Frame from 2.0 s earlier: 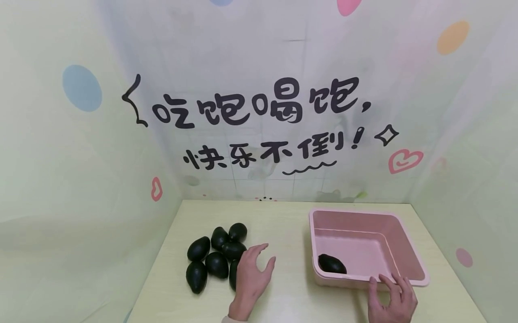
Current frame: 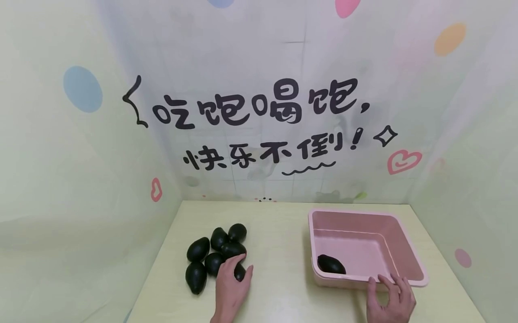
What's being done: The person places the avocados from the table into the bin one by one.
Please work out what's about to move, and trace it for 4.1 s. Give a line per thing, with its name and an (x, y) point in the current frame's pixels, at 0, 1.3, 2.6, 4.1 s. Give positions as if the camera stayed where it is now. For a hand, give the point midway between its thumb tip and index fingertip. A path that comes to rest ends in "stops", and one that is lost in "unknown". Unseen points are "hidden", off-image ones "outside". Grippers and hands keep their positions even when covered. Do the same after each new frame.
dark green avocado: (238, 274) (245, 277) (243, 273) (251, 261)
left hand: (242, 259) (243, 271) (240, 267) (249, 256)

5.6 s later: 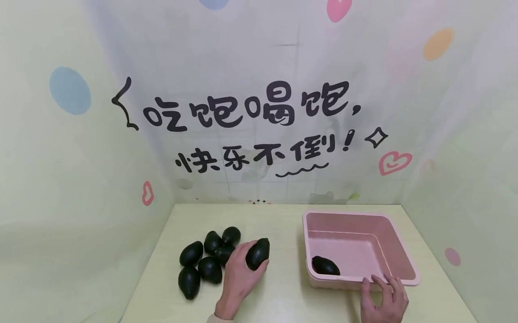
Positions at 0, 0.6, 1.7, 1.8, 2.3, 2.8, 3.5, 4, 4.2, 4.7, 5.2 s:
dark green avocado: (257, 254) (264, 249) (270, 240) (272, 239) (277, 236) (286, 235) (299, 231) (308, 229) (312, 227) (319, 226) (328, 226)
left hand: (255, 250) (262, 245) (270, 236) (271, 235) (276, 233) (284, 232) (298, 228) (307, 227) (311, 224) (317, 224) (327, 225)

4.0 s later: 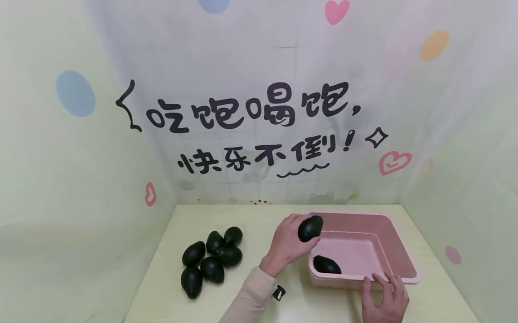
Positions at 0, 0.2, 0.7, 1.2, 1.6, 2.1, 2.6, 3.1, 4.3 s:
dark green avocado: (310, 228) (314, 226) (320, 225) (329, 225) (320, 253) stops
left hand: (308, 226) (312, 224) (318, 224) (329, 224) (327, 224) (320, 224) (314, 223) (307, 226) (287, 241)

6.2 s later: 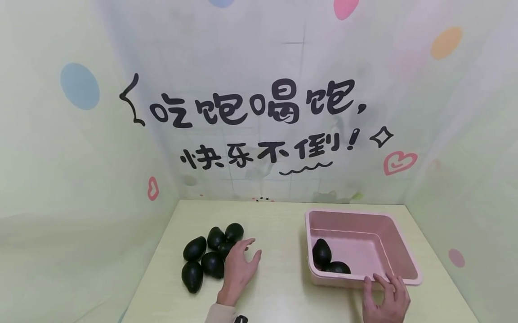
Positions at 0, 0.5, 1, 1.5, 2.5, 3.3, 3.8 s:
dark green avocado: (229, 251) (229, 251) (229, 251) (232, 251) (236, 250) (237, 246) (238, 243)
left hand: (251, 245) (242, 242) (235, 243) (230, 247) (232, 246) (234, 242) (235, 239)

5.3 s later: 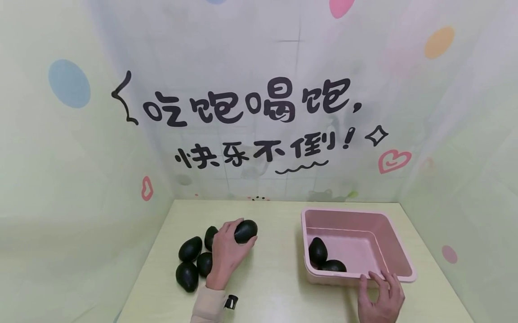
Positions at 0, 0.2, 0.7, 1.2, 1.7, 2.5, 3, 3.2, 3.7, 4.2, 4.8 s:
dark green avocado: (245, 231) (247, 230) (249, 229) (256, 227) (271, 226) (292, 230) (301, 230) (306, 229) (318, 233) (325, 235) (330, 229)
left hand: (242, 227) (244, 227) (247, 225) (256, 225) (270, 223) (288, 226) (297, 224) (302, 222) (313, 229) (320, 230) (324, 223)

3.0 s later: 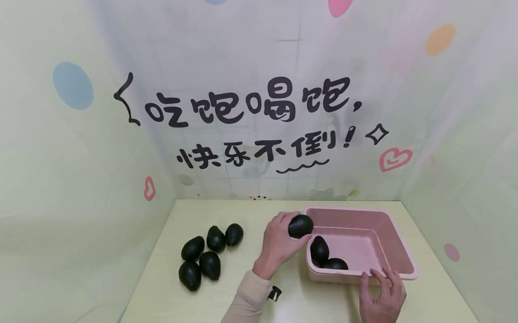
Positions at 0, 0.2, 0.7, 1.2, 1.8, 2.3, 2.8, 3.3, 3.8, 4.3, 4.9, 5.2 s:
dark green avocado: (300, 226) (305, 225) (317, 230) (324, 231) (329, 226) (337, 223) (357, 248) stops
left hand: (298, 223) (303, 221) (314, 227) (321, 229) (325, 222) (328, 221) (327, 218) (321, 220) (314, 222) (307, 225) (300, 230) (294, 232)

